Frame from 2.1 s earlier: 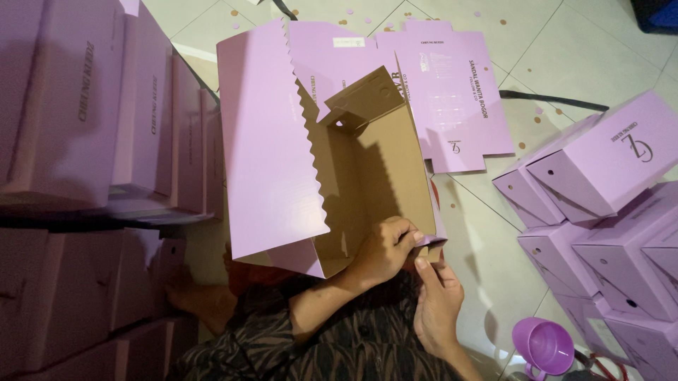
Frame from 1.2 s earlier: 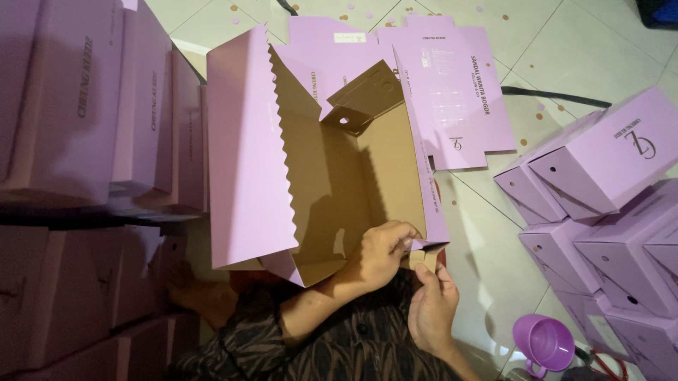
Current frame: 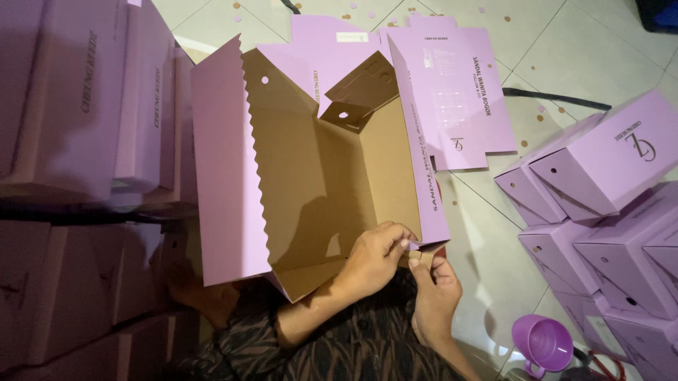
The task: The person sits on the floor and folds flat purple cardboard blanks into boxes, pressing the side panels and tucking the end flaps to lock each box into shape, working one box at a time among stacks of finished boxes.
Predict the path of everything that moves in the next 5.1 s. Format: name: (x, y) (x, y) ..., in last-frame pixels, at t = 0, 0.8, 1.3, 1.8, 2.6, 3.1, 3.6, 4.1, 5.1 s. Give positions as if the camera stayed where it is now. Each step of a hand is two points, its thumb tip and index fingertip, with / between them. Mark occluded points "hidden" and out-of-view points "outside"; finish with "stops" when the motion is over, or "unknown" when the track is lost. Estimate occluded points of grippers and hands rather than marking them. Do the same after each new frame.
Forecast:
purple cardboard box with scalloped lid: (323, 173) (324, 172) (326, 172) (324, 173) (323, 172) (327, 173) (342, 170) (479, 148) (442, 157)
left hand: (406, 244)/(409, 240) (407, 241)/(410, 242) (405, 239)/(412, 239) (408, 243)/(414, 241) (411, 251)/(418, 243) (409, 264)/(415, 244) (389, 268)/(402, 258) (369, 256)/(372, 252) (339, 227)/(333, 230)
right hand: (415, 261)/(418, 258) (420, 265)/(419, 258) (415, 264)/(414, 250) (419, 264)/(414, 251) (420, 260)/(417, 257) (420, 253)/(417, 257) (426, 290)/(425, 288) (400, 259)/(415, 265) (353, 237)/(348, 241)

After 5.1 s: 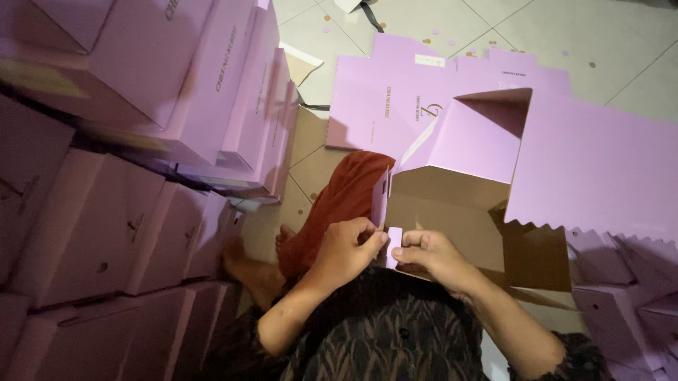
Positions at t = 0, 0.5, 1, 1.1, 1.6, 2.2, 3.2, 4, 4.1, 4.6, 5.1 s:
purple cardboard box with scalloped lid: (503, 190) (500, 174) (505, 186) (504, 186) (507, 195) (517, 220) (525, 225) (516, 212) (517, 204) (514, 212) (510, 216)
left hand: (384, 238)/(377, 240) (387, 232)/(385, 244) (388, 235)/(384, 245) (389, 235)/(385, 245) (391, 239)/(387, 250) (392, 249)/(385, 257) (394, 252)/(384, 258) (392, 243)/(386, 252) stops
right hand: (394, 252)/(388, 254) (400, 250)/(394, 249) (401, 254)/(397, 250) (402, 254)/(398, 250) (403, 257)/(399, 251) (403, 260)/(405, 257) (405, 264)/(407, 261) (411, 258)/(400, 251) (412, 257)/(401, 252) (404, 256)/(400, 252) (399, 257)/(397, 256)

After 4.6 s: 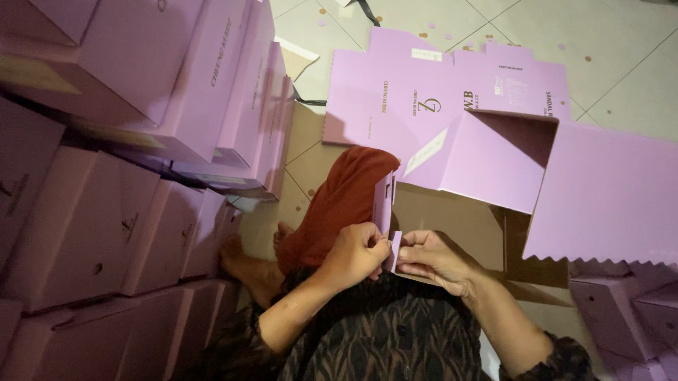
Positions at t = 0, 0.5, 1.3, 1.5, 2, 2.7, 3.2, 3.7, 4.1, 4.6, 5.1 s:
purple cardboard box with scalloped lid: (511, 206) (507, 211) (503, 213) (504, 209) (497, 202) (510, 234) (507, 226) stops
left hand: (389, 242)/(381, 252) (389, 241)/(380, 251) (385, 236)/(376, 240) (387, 236)/(375, 242) (388, 236)/(382, 249) (386, 250)/(378, 251) (388, 248)/(381, 255) (389, 248)/(381, 256) (389, 243)/(382, 255) (399, 263)/(379, 249) (394, 259)/(378, 241)
right hand: (401, 251)/(397, 247) (397, 252)/(395, 252) (395, 249)/(395, 250) (395, 261)/(394, 256) (399, 256)/(395, 247) (393, 250)/(394, 256) (399, 249)/(397, 250) (401, 256)/(393, 254) (390, 252)/(393, 251) (393, 257)/(390, 261) (390, 247)/(384, 249)

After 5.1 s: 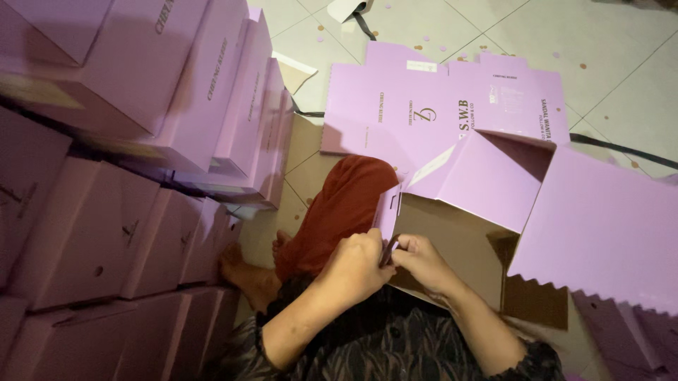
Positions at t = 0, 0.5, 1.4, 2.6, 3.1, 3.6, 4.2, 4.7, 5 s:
purple cardboard box with scalloped lid: (504, 233) (501, 236) (493, 223) (476, 186) (493, 169) (527, 189) (529, 209) (497, 165) (509, 172)
left hand: (393, 266)/(376, 248) (395, 265)/(380, 255) (383, 248)/(371, 244) (338, 202)/(332, 202) (376, 143)/(366, 143) (460, 270)/(471, 186) (450, 296)/(427, 233) (463, 252)/(418, 217) (458, 252)/(427, 227)
right hand: (390, 255)/(384, 257) (392, 256)/(387, 258) (390, 251)/(385, 254) (599, 262)/(601, 230) (524, 262)/(575, 227) (514, 278)/(548, 259) (485, 309)/(511, 284) (560, 356)/(549, 337) (514, 306)/(533, 288)

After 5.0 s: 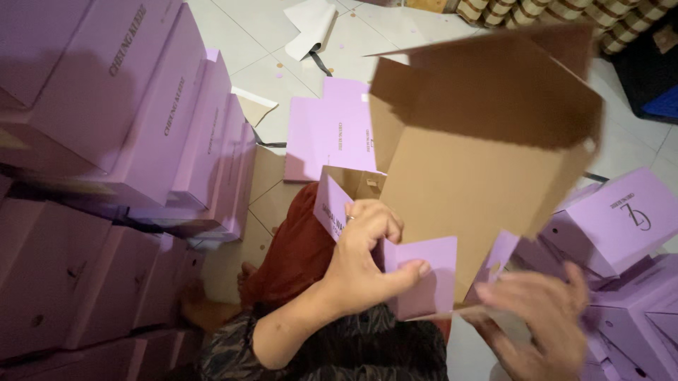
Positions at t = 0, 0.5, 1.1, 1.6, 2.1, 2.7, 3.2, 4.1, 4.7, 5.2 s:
purple cardboard box with scalloped lid: (456, 190) (475, 222) (430, 185) (401, 181) (418, 158) (431, 158) (430, 159) (431, 161) (464, 191) (455, 176)
left hand: (418, 268)/(388, 246) (386, 283)/(367, 263) (354, 293)/(337, 297) (369, 292)/(361, 291) (401, 272)/(400, 266) (413, 286)/(417, 275) (417, 272)/(407, 273) (421, 274)/(407, 266) (391, 242)/(393, 234) (381, 249)/(388, 235)
right hand: (475, 315)/(489, 295) (439, 284)/(453, 256) (457, 281)/(465, 240) (415, 273)/(420, 259) (437, 249)/(444, 234) (428, 275)/(420, 272) (434, 287)/(430, 285) (417, 281)/(411, 275) (457, 275)/(486, 249) (437, 271)/(457, 242)

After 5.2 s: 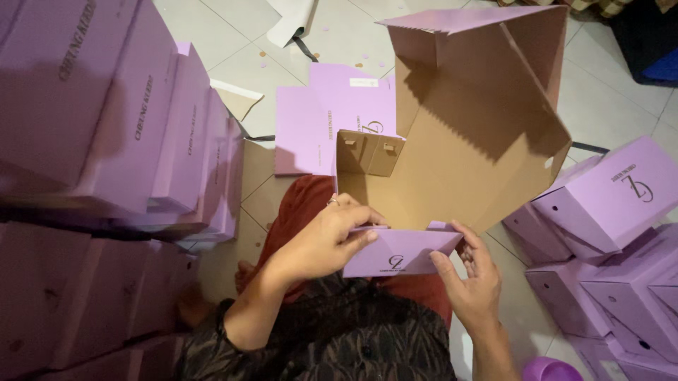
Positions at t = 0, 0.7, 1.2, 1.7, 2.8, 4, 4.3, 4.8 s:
purple cardboard box with scalloped lid: (450, 159) (364, 156) (393, 167) (430, 176) (458, 179) (395, 201) (386, 176) (354, 147)
left hand: (378, 239)/(384, 224) (394, 249)/(396, 239) (402, 264)/(414, 254) (399, 270)/(416, 267) (499, 280)/(505, 240) (415, 303)/(432, 268) (422, 296)/(428, 267) (409, 271)/(405, 248)
right hand: (436, 257)/(455, 225) (432, 249)/(433, 232) (433, 263)/(446, 246) (440, 262)/(434, 268) (536, 219)/(519, 240) (433, 241)/(423, 234) (436, 254)/(427, 239) (416, 261)/(418, 233)

